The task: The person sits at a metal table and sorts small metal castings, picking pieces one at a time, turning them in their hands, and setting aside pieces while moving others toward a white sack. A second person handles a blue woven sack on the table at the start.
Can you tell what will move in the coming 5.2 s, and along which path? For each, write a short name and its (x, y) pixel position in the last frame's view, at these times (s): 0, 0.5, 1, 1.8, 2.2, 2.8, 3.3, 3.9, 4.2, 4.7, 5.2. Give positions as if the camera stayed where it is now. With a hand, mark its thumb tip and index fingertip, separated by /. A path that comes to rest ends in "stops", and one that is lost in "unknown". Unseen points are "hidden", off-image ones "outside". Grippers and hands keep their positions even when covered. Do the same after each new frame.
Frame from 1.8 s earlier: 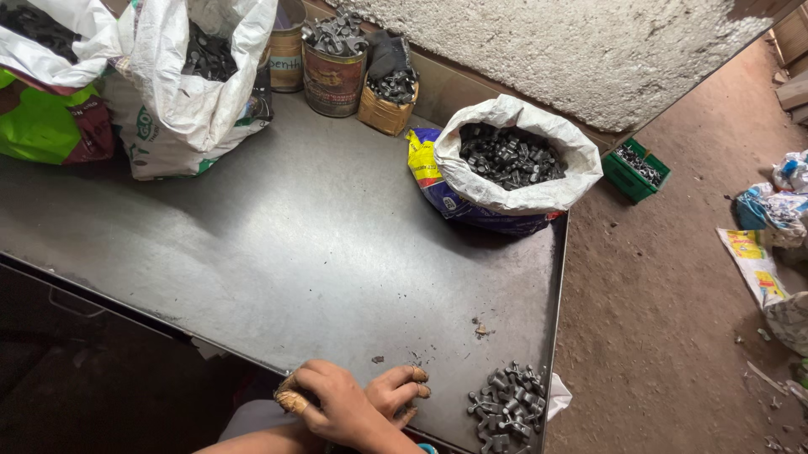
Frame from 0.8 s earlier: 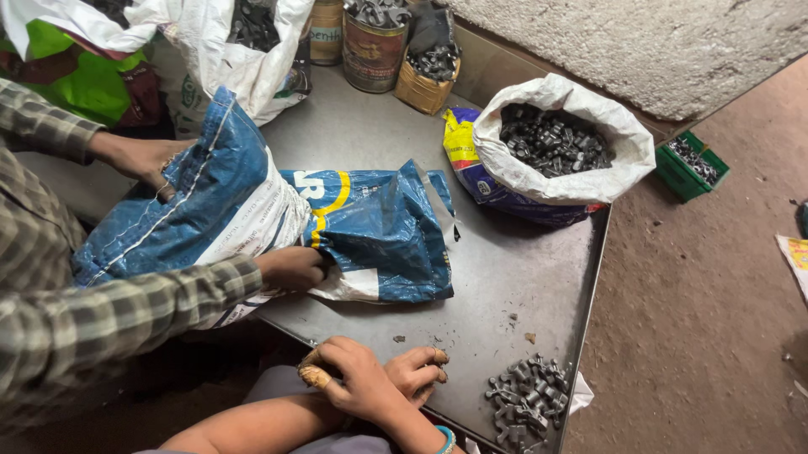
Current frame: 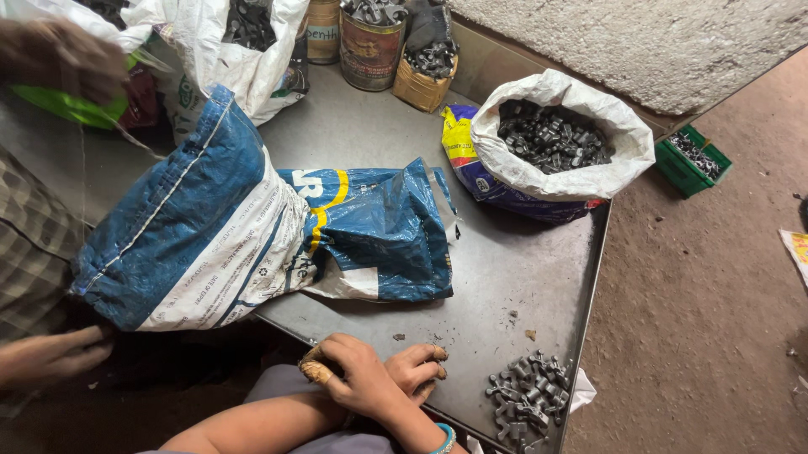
left hand: (431, 385)/(440, 372) (431, 388)/(440, 372) (432, 388)/(439, 371) (422, 386)/(427, 372) (427, 389)/(435, 370) (431, 389)/(437, 369) (435, 386)/(442, 369) (426, 406)/(442, 382) (434, 413)/(439, 388) (440, 391)/(446, 375) (354, 299)/(336, 286)
right hand: (317, 374)/(318, 358) (318, 372)/(319, 357) (315, 369)/(319, 356) (301, 371)/(301, 362) (306, 368)/(308, 358) (315, 363)/(317, 351) (321, 365)/(320, 351) (362, 356)/(352, 351) (387, 363)/(377, 346) (339, 371)/(336, 358) (408, 250)/(425, 234)

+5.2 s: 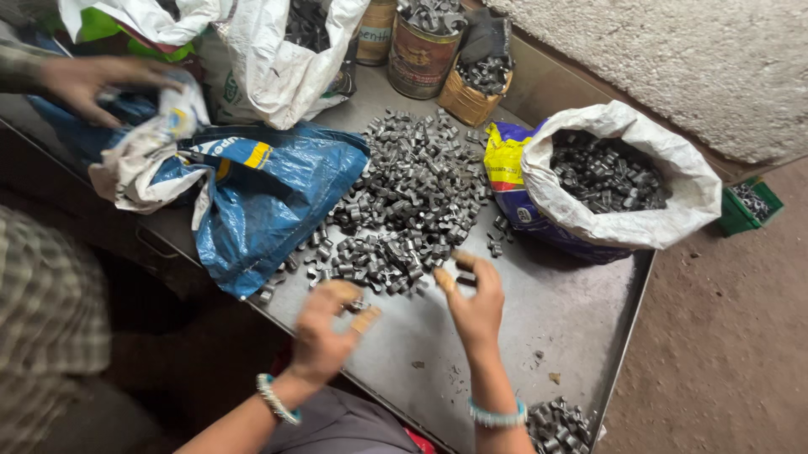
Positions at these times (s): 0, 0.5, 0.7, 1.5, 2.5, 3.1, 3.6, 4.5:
blue and white woven rice sack: (227, 177) (227, 177) (196, 168) (242, 156) (299, 109) (158, 147) (418, 106) (417, 174)
handful of metal castings: hidden (430, 213) (430, 239) (453, 324) (460, 332) (452, 356) stops
left hand: (374, 316)/(358, 300) (201, 213)/(108, 241) (199, 173)/(104, 204) (161, 149)/(143, 140) outside (56, 34)/(60, 6) (279, 1)/outside (371, 323)/(291, 209)
right hand: (437, 273)/(455, 257) (420, 233)/(438, 215) (430, 265)/(436, 250) (444, 359)/(477, 338) (441, 324)/(469, 303) (335, 196)/(352, 137) (466, 203)/(458, 187) (559, 265)/(568, 241)

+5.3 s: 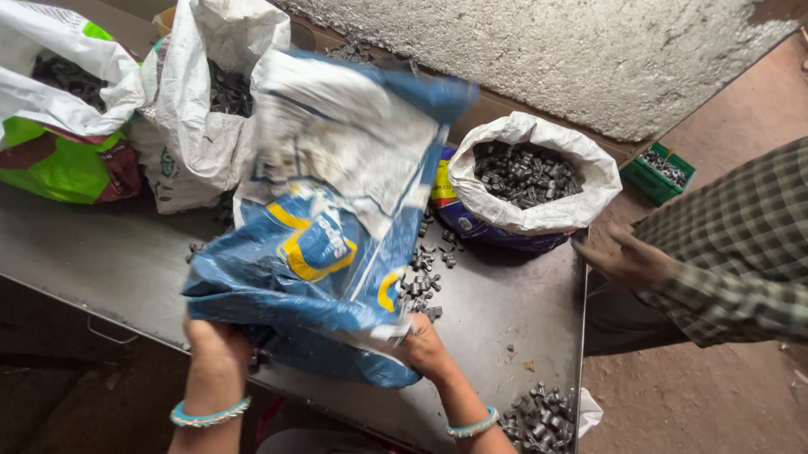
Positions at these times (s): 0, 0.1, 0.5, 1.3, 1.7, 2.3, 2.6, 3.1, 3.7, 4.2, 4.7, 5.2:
blue and white woven rice sack: (335, 221) (340, 224) (348, 232) (350, 245) (350, 223) (395, 222) (378, 206) (397, 210) (410, 230) (404, 237) (413, 237) (421, 241)
left hand: (198, 262)/(226, 246) (207, 265)/(228, 252) (274, 316)/(308, 315) (267, 263)/(298, 268) (285, 289)/(291, 280) (309, 253)/(336, 254) (316, 277)/(340, 263) (468, 300)/(439, 234) (376, 265)/(372, 273) (319, 256)/(297, 221) (341, 275)/(303, 251) (326, 227)/(341, 210)
right hand: (386, 328)/(376, 322) (416, 300)/(391, 296) (490, 264)/(458, 268) (385, 312)/(390, 266) (355, 296)/(362, 263) (493, 266)/(459, 260) (494, 247)/(467, 232) (468, 284)/(497, 263) (473, 270)/(459, 272) (491, 300)/(517, 271) (430, 309)/(439, 306) (473, 265)/(463, 288)

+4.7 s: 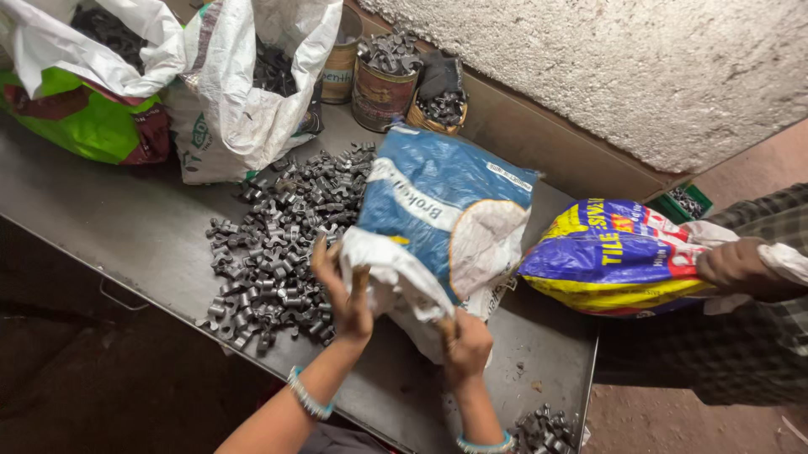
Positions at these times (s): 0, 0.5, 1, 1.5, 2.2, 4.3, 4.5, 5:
blue and white woven rice sack: (436, 240) (442, 245) (440, 245) (456, 231) (482, 277) (570, 235) (573, 222) (554, 228)
left hand: (361, 270)/(323, 240) (348, 218)/(365, 203) (350, 273)/(306, 208) (417, 273)/(403, 205) (437, 224)/(447, 188) (521, 234)/(540, 194) (524, 219)/(541, 194) (515, 202)/(539, 145)
right hand: (442, 314)/(450, 312) (490, 275)/(476, 297) (507, 366)/(513, 350) (525, 271)/(500, 240) (512, 340)/(527, 305) unknown

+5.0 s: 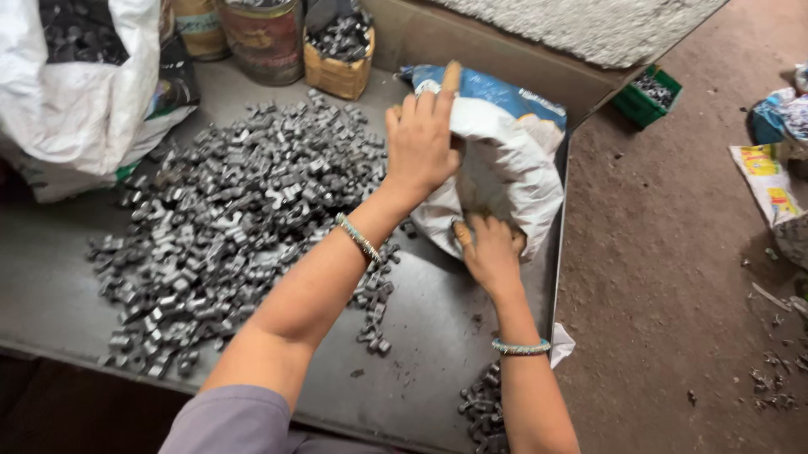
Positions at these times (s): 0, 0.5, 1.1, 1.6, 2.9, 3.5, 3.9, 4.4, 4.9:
small metal casting: hidden hidden hidden hidden (430, 352) (409, 371) hidden hidden hidden
small metal casting: hidden hidden hidden hidden hidden hidden (389, 365) (407, 370) (398, 372)
left hand: (446, 141)/(456, 68) (517, 111)/(516, 110) (315, 272)/(303, 212) (209, 348)/(182, 254) (379, 336)/(381, 299) (389, 370)/(390, 357) (378, 365)/(368, 342) (377, 367)/(383, 329) (387, 375)/(384, 352)
right hand: (458, 230)/(470, 213) (404, 208)/(426, 178) (420, 173)/(448, 135) (276, 354)/(249, 302) (434, 364)/(447, 351) (430, 374)/(422, 362) (442, 337)/(459, 311) (412, 385)/(426, 368) (419, 365)/(420, 361)

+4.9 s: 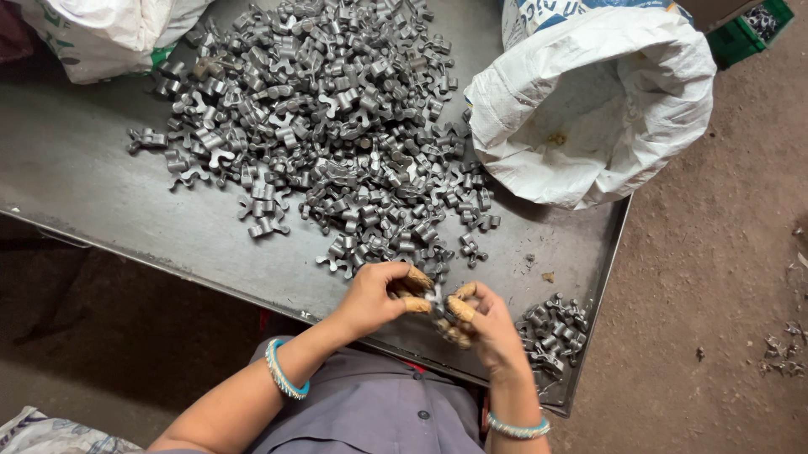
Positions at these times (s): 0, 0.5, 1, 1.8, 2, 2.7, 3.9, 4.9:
small metal casting: hidden hidden hidden hidden hidden (437, 239) (436, 278) hidden
left hand: (428, 304)/(425, 280) (415, 269)/(415, 233) (416, 269)/(416, 232) (415, 261)/(428, 253) (411, 258)/(429, 261) (382, 278)/(385, 240) (400, 248)/(418, 259) (424, 278)/(430, 280)
right hand: (458, 297)/(458, 293) (437, 286)/(452, 263) (463, 295)/(465, 278) (463, 293)/(479, 257) (464, 287)/(470, 272) (433, 246)/(453, 234) (449, 292)/(462, 273) (460, 300)/(462, 289)

